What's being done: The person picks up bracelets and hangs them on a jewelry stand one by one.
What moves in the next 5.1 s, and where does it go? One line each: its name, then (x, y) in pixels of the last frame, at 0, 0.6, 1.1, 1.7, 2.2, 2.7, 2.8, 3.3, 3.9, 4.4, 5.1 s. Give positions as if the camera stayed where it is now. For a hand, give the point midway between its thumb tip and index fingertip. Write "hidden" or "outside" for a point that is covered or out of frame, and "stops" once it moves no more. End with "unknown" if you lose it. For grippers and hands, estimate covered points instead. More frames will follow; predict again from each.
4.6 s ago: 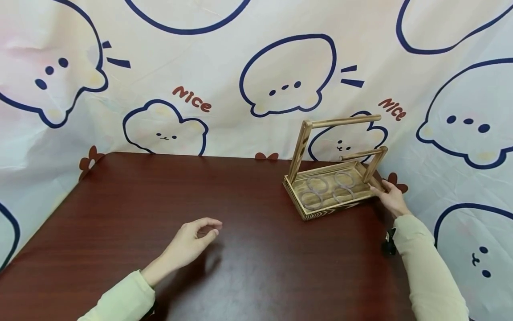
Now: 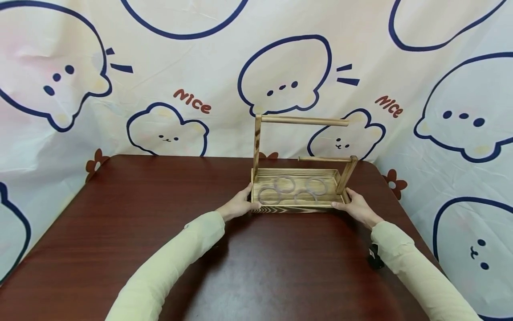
wooden jewelry stand: (300, 182) (285, 187) (267, 191) (256, 197) (250, 199) (249, 199) (250, 199) (253, 202) stops
translucent lilac bracelet: (316, 186) (301, 191) (287, 196) (278, 201) (274, 203) (273, 204) (273, 204) (276, 206) stops
translucent lilac bracelet: (305, 199) (291, 204) (276, 208) (265, 215) (259, 217) (258, 218) (258, 218) (261, 221) stops
left hand: (251, 192) (234, 197) (216, 203) (202, 210) (196, 213) (195, 214) (195, 214) (197, 216) (197, 216) (199, 216) (251, 211)
right hand: (335, 194) (320, 198) (306, 204) (295, 210) (291, 213) (289, 214) (290, 214) (293, 217) stops

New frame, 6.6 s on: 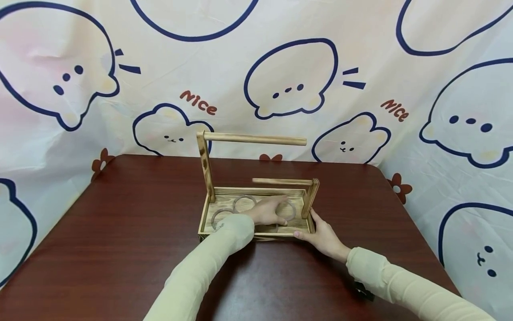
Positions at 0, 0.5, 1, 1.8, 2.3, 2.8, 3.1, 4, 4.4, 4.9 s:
translucent lilac bracelet: (285, 210) (286, 211) (287, 212) (284, 210) (280, 211) (274, 217) (266, 216) (240, 193) (242, 182) (251, 179)
left hand: (283, 210) (284, 210) (284, 210) (283, 205) (279, 210) (280, 217) (268, 215) (240, 191) (243, 180) (251, 176)

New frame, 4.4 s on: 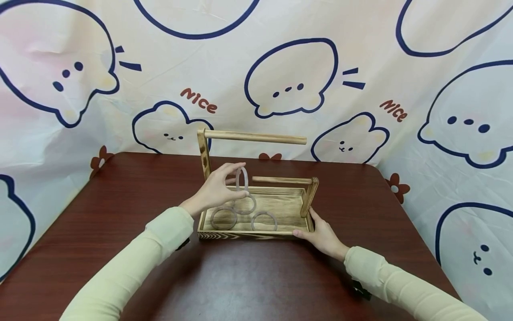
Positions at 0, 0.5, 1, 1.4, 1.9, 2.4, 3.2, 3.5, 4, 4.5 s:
translucent lilac bracelet: (242, 180) (251, 177) (263, 176) (269, 175) (279, 175) (287, 177) (299, 184) stops
left hand: (243, 178) (251, 175) (262, 174) (268, 174) (278, 175) (286, 176) (296, 184) stops

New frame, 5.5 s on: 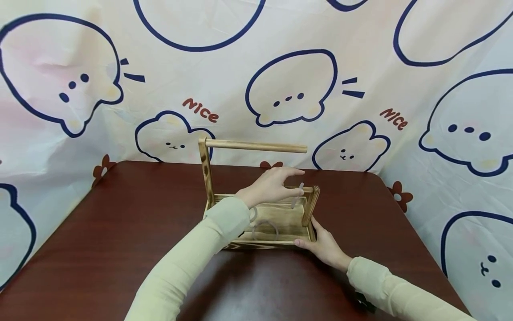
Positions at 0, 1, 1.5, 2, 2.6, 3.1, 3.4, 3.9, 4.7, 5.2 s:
left hand: (298, 181) (264, 175) (245, 187) (239, 205) (254, 212) (261, 224) (260, 229) (261, 229) (269, 227) (269, 226)

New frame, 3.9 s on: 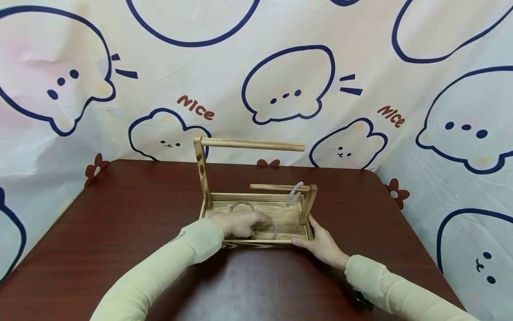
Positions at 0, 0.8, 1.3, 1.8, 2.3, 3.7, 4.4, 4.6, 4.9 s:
translucent lilac bracelet: (265, 230) (268, 226) (269, 225) (269, 223) (266, 216) (239, 194) (240, 190) (242, 190) (247, 190)
left hand: (258, 228) (267, 227) (266, 226) (268, 222) (266, 217) (241, 193) (241, 190) (243, 189) (246, 188)

